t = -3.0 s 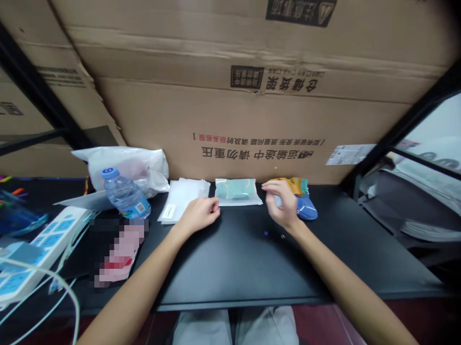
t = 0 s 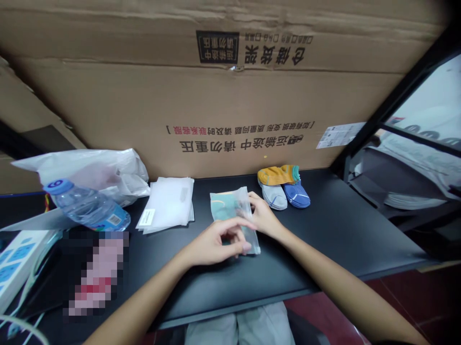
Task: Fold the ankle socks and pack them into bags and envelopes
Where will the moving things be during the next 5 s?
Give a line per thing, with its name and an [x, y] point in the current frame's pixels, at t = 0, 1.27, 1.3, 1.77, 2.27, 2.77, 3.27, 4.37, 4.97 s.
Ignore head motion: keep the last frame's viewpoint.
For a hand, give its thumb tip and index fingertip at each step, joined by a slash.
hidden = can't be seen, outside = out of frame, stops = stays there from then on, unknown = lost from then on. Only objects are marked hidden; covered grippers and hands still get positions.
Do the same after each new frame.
frosted plastic bag with white label: [235, 213] [231, 201] [230, 199] [219, 198] [221, 201] [216, 201] [220, 202] [226, 194] [218, 194]
green ankle socks with yellow trim: [228, 206] [256, 184] [260, 180] [268, 186] [280, 189] [269, 195] [282, 193] stops
left hand: [251, 244]/[255, 232] [206, 191]/[204, 190] [204, 189]/[203, 189] [196, 187]/[195, 185] [199, 188]/[198, 187] [194, 189]/[190, 186] [197, 187]/[189, 177] [201, 193]/[200, 186] [225, 212]/[229, 212]
right hand: [236, 211]/[233, 207] [264, 183]/[263, 175] [268, 180]/[269, 171] [279, 175]/[286, 164] [300, 171]/[302, 179] [280, 176]/[278, 178] [243, 201]/[242, 196] [246, 199]/[246, 198] [233, 213]/[232, 207]

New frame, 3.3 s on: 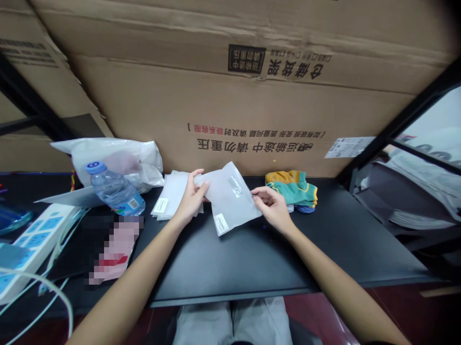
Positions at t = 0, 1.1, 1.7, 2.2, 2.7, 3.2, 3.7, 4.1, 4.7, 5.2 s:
frosted plastic bag with white label: [231, 197] [236, 190] [231, 189] [241, 191] [232, 193] [232, 199] [177, 154] [180, 189] [174, 192] [174, 192]
left hand: [211, 181]/[203, 172] [214, 187]/[213, 181] [235, 207]/[238, 207] [225, 196]/[228, 199] [210, 182]/[213, 191] [229, 227]/[225, 226] [186, 187]/[179, 194] [199, 200]/[197, 201] [232, 210]/[230, 197] [232, 211]/[227, 195]
right hand: [252, 198]/[252, 194] [254, 197]/[254, 197] [242, 208]/[241, 204] [253, 198]/[249, 198] [262, 191]/[260, 190] [256, 201]/[251, 195] [253, 205]/[246, 197] [243, 214]/[237, 201] [242, 211]/[236, 199] [239, 210]/[236, 197]

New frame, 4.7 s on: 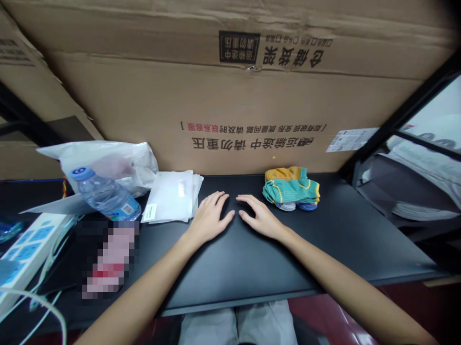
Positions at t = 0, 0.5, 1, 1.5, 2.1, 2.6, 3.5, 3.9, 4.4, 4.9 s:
left hand: [231, 211]/[229, 198] [231, 212]/[226, 195] [230, 212]/[226, 196] [229, 211]/[226, 196] [229, 212]/[229, 197] [230, 212]/[229, 197] [233, 209]/[231, 198] [194, 186]/[211, 180] [192, 184]/[212, 179] [195, 183]/[215, 180]
right hand: [242, 212]/[236, 200] [239, 211]/[235, 197] [240, 212]/[235, 198] [240, 213]/[236, 199] [239, 213]/[233, 199] [240, 213]/[234, 199] [240, 212]/[235, 195] [268, 185]/[252, 178] [268, 184]/[250, 179] [263, 184]/[246, 181]

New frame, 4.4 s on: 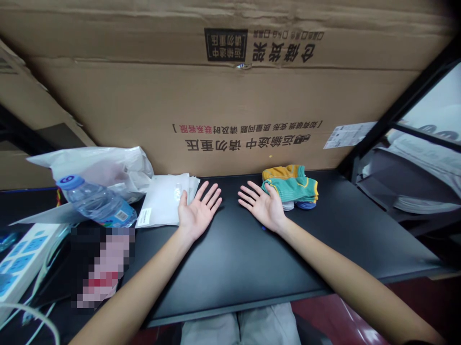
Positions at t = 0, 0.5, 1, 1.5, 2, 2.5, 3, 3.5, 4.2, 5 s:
frosted plastic bag with white label: [165, 200] [165, 200] [165, 200] [165, 200] [165, 200] [165, 200] [163, 198] [162, 198] [170, 195] [232, 262]
left hand: [186, 187]/[208, 180] [190, 186]/[211, 182] [227, 212]/[225, 197] [227, 213]/[225, 198] [227, 214]/[224, 198] [206, 198]/[207, 191] [188, 195]/[184, 199] [189, 196]/[183, 199] [197, 195]/[197, 201] [227, 209]/[225, 217]
right hand: [265, 183]/[247, 178] [260, 184]/[243, 182] [239, 212]/[233, 198] stops

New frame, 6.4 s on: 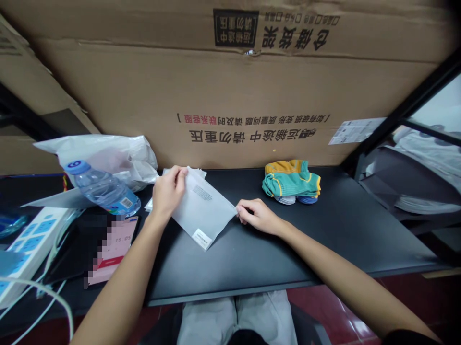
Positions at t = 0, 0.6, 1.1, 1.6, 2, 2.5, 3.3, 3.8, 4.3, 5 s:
frosted plastic bag with white label: [200, 206] [198, 188] [190, 190] [180, 189] stops
green ankle socks with yellow trim: [290, 185] [290, 185] [290, 185] [294, 184] [298, 162] [232, 208] [230, 225] stops
left hand: [185, 171]/[187, 176] [228, 201]/[226, 204] [211, 207]/[214, 206] [207, 204]/[210, 204] [209, 203]/[213, 203] [216, 196]/[219, 195] [226, 201]/[227, 192] [230, 207]/[231, 206] [229, 207]/[229, 202] [234, 207]/[235, 204]
right hand: [237, 209]/[242, 220] [229, 216]/[226, 223] [238, 209]/[228, 207] [275, 195]/[266, 173] [299, 172]/[300, 153] [229, 246]/[211, 226] [245, 204]/[238, 199] [245, 205]/[240, 202] [245, 207]/[242, 204] [247, 208]/[241, 207]

